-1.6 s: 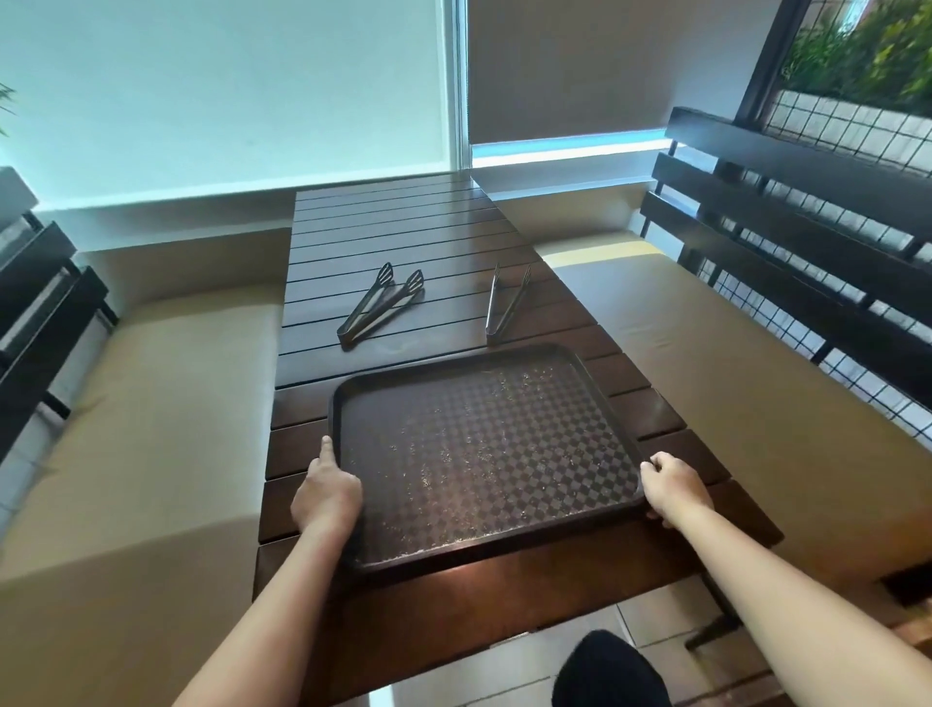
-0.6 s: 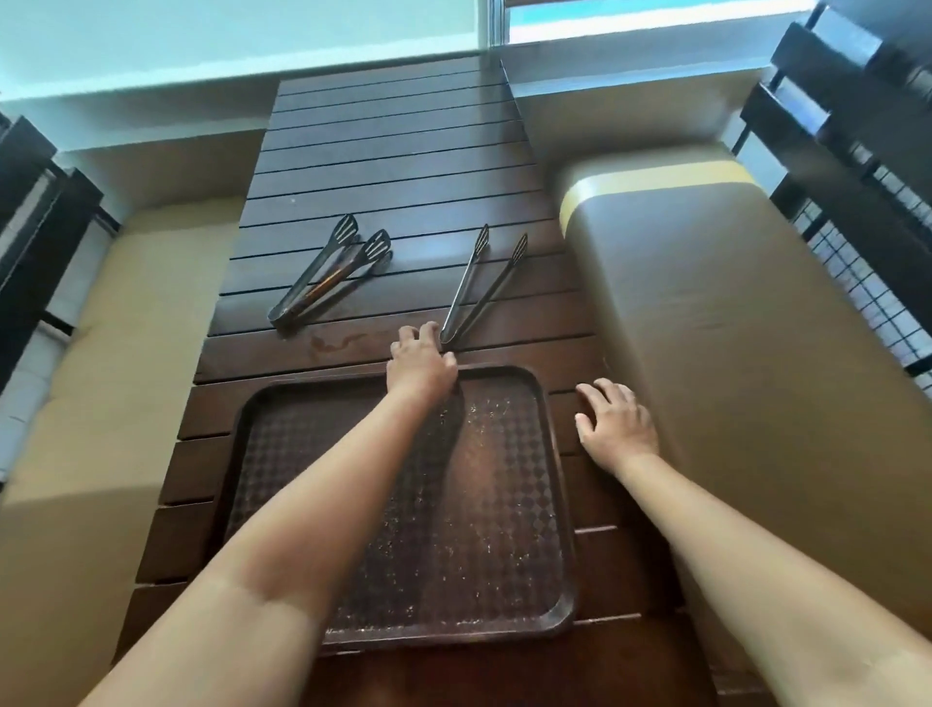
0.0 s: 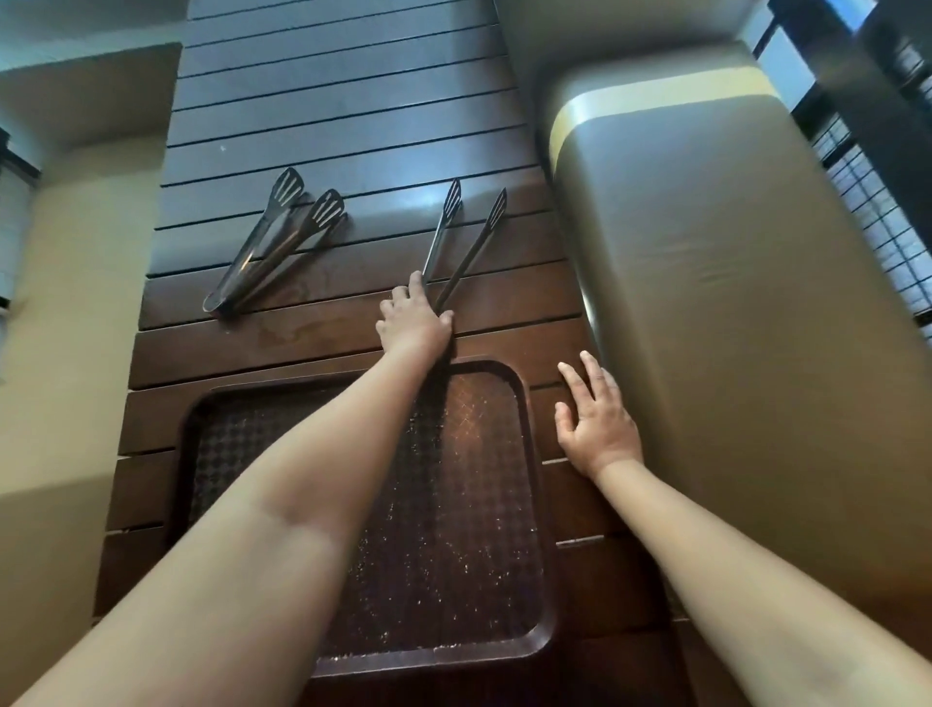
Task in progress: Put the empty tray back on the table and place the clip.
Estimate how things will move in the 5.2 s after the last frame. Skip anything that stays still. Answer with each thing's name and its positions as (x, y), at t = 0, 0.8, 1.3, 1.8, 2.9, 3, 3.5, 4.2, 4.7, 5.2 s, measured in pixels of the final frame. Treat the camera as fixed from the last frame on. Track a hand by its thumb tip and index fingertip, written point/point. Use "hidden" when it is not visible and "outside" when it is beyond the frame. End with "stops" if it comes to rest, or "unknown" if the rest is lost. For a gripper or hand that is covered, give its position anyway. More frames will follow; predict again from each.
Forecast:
metal tongs with slotted tips: (454, 251) (415, 325) (385, 408) (420, 452) (414, 496) stops
metal tongs with slotted tips: (268, 245) (268, 245) (268, 245) (268, 245) (268, 245) (268, 245) (268, 245) (284, 239) (301, 389) (291, 444)
left hand: (444, 310)/(410, 273) (331, 354)/(352, 305) (346, 395)/(341, 335) (399, 509)/(395, 434) (319, 385)/(323, 366) (303, 364)/(308, 344) (260, 293)/(220, 243) (217, 289)/(210, 242) (205, 398)/(236, 356) (256, 468)/(235, 423)
right hand: (559, 406)/(563, 365) (480, 315)/(485, 262) (439, 421)/(430, 408) (447, 489)/(449, 471) (506, 403)/(532, 380) (504, 386)/(528, 360) (499, 363)/(512, 336) (420, 315)/(438, 276) (340, 397)/(329, 366) (327, 494)/(320, 496)

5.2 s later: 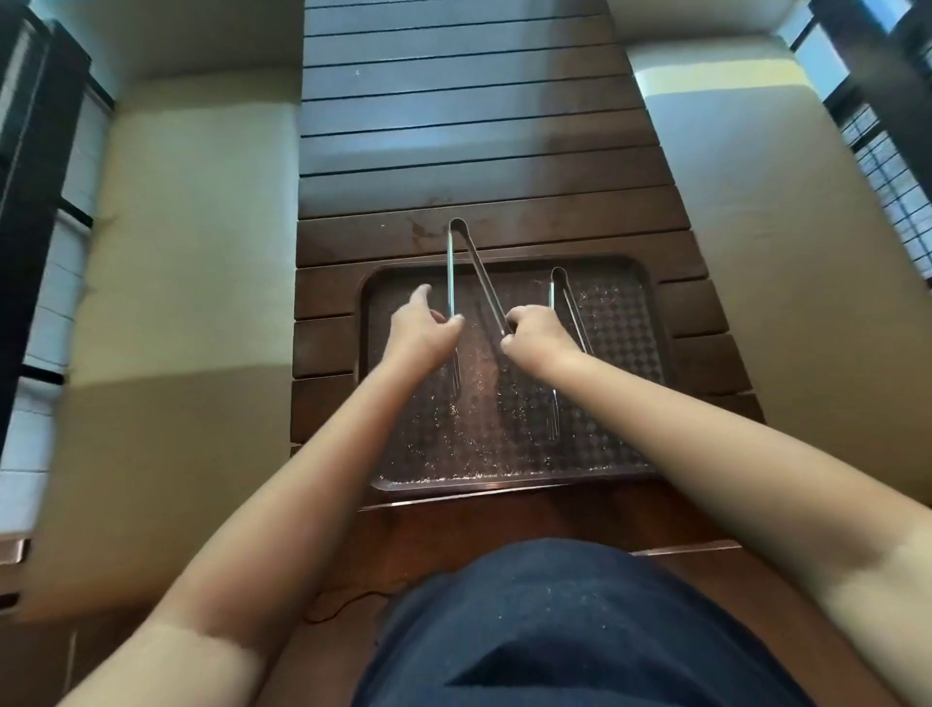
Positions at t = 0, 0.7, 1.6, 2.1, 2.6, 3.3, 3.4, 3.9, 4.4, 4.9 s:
metal tongs with slotted tips: (472, 303) (469, 359) (466, 360) (469, 366) (472, 365) stops
left hand: (457, 311)/(426, 282) (453, 370)/(442, 340) (490, 377)/(455, 336) (492, 389)/(450, 349) (454, 374)/(445, 344) (452, 376)/(451, 349) (451, 375)/(450, 348) (486, 363)/(458, 329) (500, 373)/(462, 334) (500, 373)/(460, 334)
right hand: (513, 338)/(505, 340) (496, 384)/(498, 375) (544, 378)/(587, 329) (543, 382)/(587, 335) (542, 382)/(585, 335) (543, 384)/(584, 336) (542, 385)/(583, 337) (575, 367)/(594, 334) (595, 376)/(587, 342) (595, 376)/(588, 342)

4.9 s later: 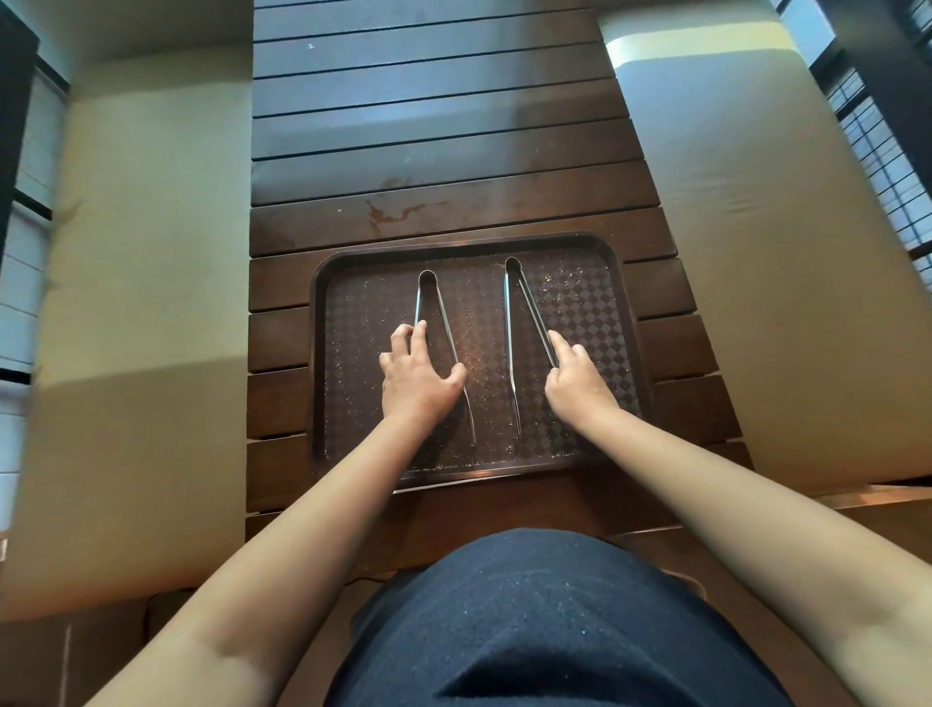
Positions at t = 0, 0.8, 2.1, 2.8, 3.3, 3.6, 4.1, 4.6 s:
dark brown plastic tray: (475, 356) (475, 356) (475, 356) (475, 356) (475, 357) (480, 335) (481, 265) (473, 216)
left hand: (460, 361)/(418, 322) (459, 358)/(417, 319) (411, 358)/(406, 329) (351, 354)/(340, 344) (312, 386)/(306, 358) (321, 363)/(316, 336) (330, 292)/(322, 268) (330, 243)/(320, 222)
right hand: (557, 361)/(551, 327) (555, 362)/(552, 326) (560, 382)/(553, 333) (607, 332)/(609, 320) (642, 370)/(650, 344) (644, 337)/(650, 315) (631, 270)/(636, 248) (618, 219)/(623, 201)

